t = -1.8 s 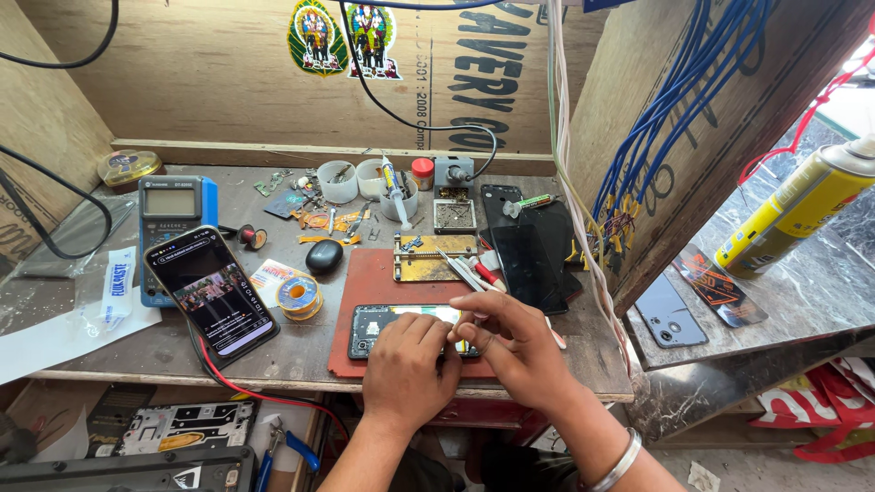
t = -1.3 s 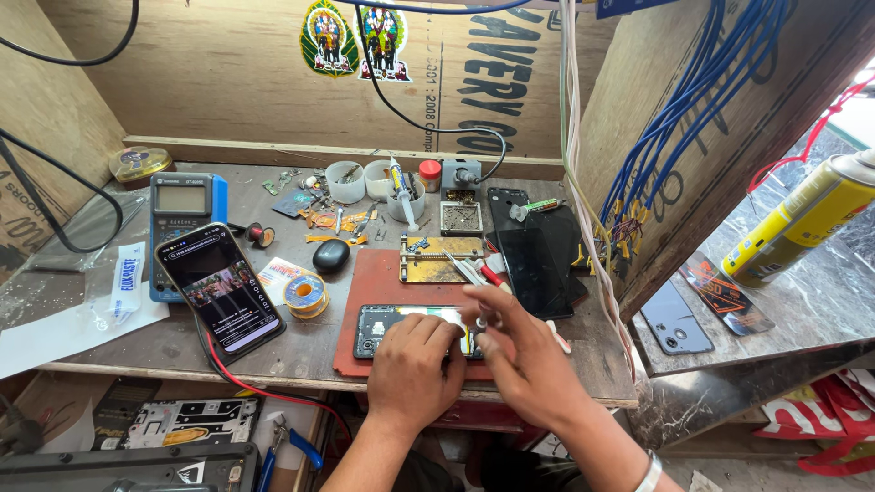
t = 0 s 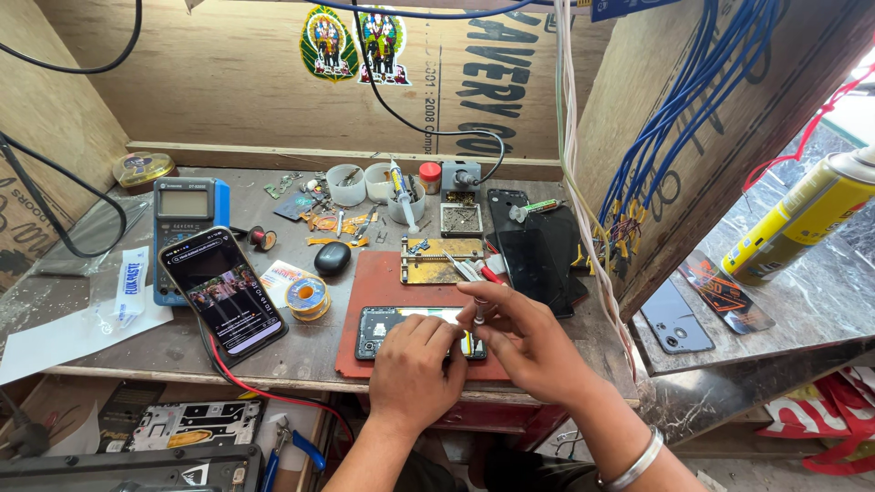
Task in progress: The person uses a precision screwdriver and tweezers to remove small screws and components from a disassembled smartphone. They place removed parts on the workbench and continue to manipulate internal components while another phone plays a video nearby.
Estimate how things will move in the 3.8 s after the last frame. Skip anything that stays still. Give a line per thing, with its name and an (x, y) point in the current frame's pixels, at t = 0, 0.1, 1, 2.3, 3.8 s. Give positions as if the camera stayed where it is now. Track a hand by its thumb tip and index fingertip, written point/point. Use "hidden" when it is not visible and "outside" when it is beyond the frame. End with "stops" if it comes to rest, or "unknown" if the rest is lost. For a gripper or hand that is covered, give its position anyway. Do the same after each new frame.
opened smartphone with exposed white battery: (421, 333) (420, 334) (423, 332) (429, 335) (555, 395)
silver precision screwdriver with red cap: (480, 313) (482, 306) (485, 313) (509, 319) (502, 335)
left hand: (459, 349)/(457, 337) (459, 349)/(457, 336) (458, 346)/(456, 335) (435, 364)/(441, 287) (588, 465)/(508, 367)
right hand: (482, 333)/(460, 285) (478, 332)/(471, 279) (484, 328)/(474, 268) (516, 337)/(518, 313) (593, 406)/(555, 383)

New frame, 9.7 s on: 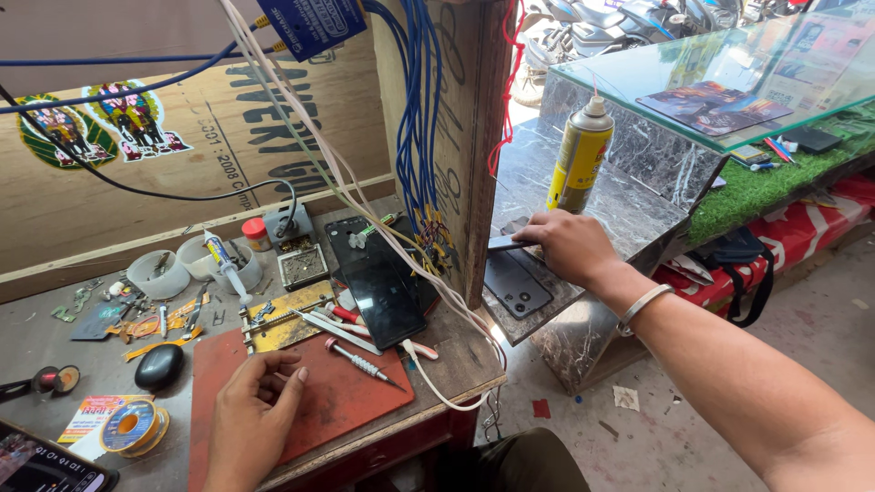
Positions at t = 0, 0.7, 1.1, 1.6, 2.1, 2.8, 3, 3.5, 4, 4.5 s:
opened smartphone with exposed white battery: (520, 241) (517, 241) (540, 221) (512, 389) (354, 397) (320, 396) stops
long silver tweezers: (339, 332) (339, 332) (339, 332) (339, 332) (339, 332) (339, 332) (314, 310) (307, 250) (406, 321) (407, 321)
left hand: (300, 375)/(295, 362) (304, 371)/(298, 361) (305, 371)/(298, 360) (303, 359)/(289, 349) (326, 370)/(327, 337) (268, 381)/(270, 343) (267, 382)/(269, 342) (258, 371)/(261, 328) (258, 372)/(266, 324) (259, 373)/(268, 324)
right hand: (544, 237)/(518, 240) (546, 234)/(521, 235) (560, 235)/(548, 212) (526, 392)/(509, 351) (341, 404)/(337, 358) (329, 322)/(326, 310) (293, 315)/(302, 305) (259, 251)/(272, 251) (374, 316)/(368, 307) (342, 318)/(333, 311)

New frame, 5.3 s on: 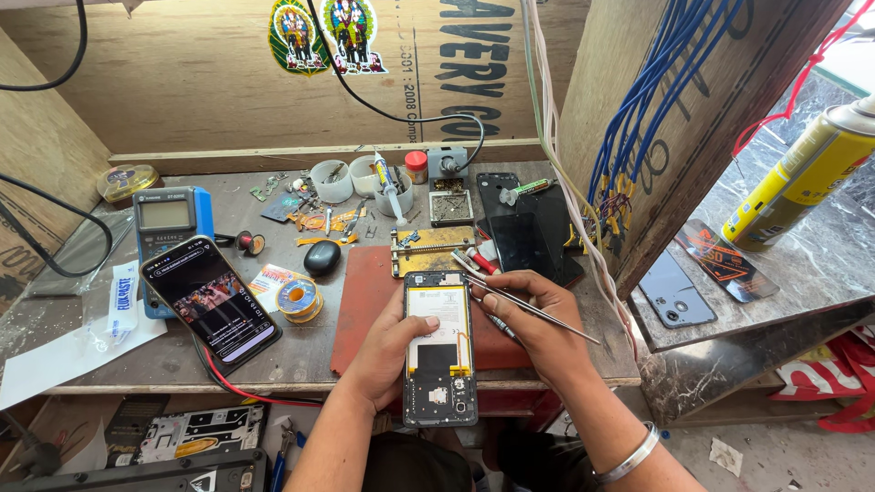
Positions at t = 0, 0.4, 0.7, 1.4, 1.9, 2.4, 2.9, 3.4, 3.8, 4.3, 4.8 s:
opened smartphone with exposed white battery: (439, 347) (436, 343) (410, 316) (413, 298) stops
long silver tweezers: (533, 309) (556, 329) (582, 352) (587, 359) (595, 355) (512, 255) (465, 183) (463, 181) (525, 254) (535, 317) (504, 244)
left hand: (433, 322)/(442, 281) (431, 318)/(440, 283) (414, 297)/(420, 288) (426, 285)/(401, 279) (395, 282)/(386, 286) (382, 284)/(377, 292) (364, 256)/(363, 266) (361, 271)/(359, 279) (356, 273)/(355, 281) (370, 279)/(366, 288) (363, 281)/(362, 290)
right hand: (489, 300)/(486, 282) (514, 319)/(515, 297) (546, 333)/(552, 316) (556, 343)/(562, 326) (560, 340)/(571, 332) (501, 257)/(504, 244) (449, 178)/(456, 172) (441, 179)/(452, 176) (518, 238)/(505, 241) (591, 320)/(561, 320) (477, 239)/(478, 228)

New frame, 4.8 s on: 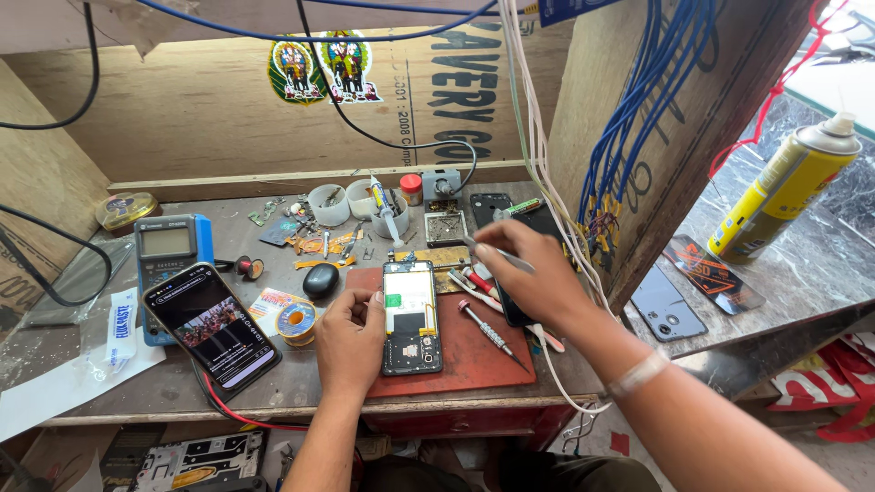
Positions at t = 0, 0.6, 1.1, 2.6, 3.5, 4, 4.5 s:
opened smartphone with exposed white battery: (410, 317) (410, 317) (410, 317) (410, 317) (411, 319) (422, 354) (419, 383)
long silver tweezers: (506, 257) (440, 199) (426, 196) (553, 348) (581, 377) (637, 403) (555, 333)
left hand: (377, 295)/(375, 303) (357, 273)/(357, 281) (350, 271)/(351, 279) (378, 302)/(376, 309) (432, 312)/(374, 281) (449, 344)/(444, 311) (433, 354)/(435, 314)
right hand: (483, 252)/(483, 243) (428, 200)/(431, 192) (413, 199)/(419, 192) (602, 340)/(564, 349) (621, 383)/(569, 356) (598, 393)/(586, 379) (515, 329)/(505, 314)

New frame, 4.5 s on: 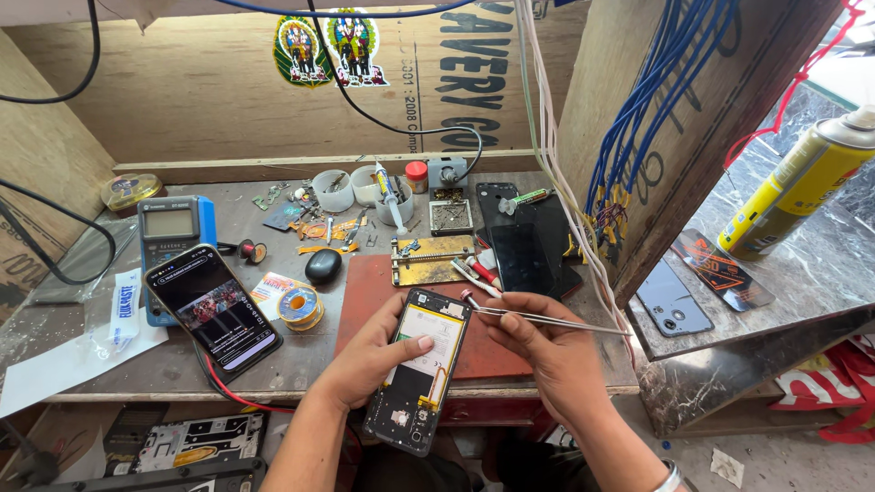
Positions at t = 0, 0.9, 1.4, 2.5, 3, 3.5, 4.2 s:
opened smartphone with exposed white battery: (418, 370) (416, 370) (414, 368) (406, 374) (425, 389) stops
long silver tweezers: (552, 321) (535, 314) (554, 316) (787, 280) (605, 369) (560, 371) (558, 353)
left hand: (429, 340)/(432, 300) (426, 336)/(428, 297) (426, 333)/(428, 297) (431, 343)/(436, 309) (453, 375)/(467, 342) stops
right hand: (512, 316)/(503, 301) (497, 309)/(486, 303) (520, 308)/(508, 301) (785, 265)/(740, 259) (573, 357)/(548, 333) (515, 363)/(509, 345) (511, 356)/(503, 342)

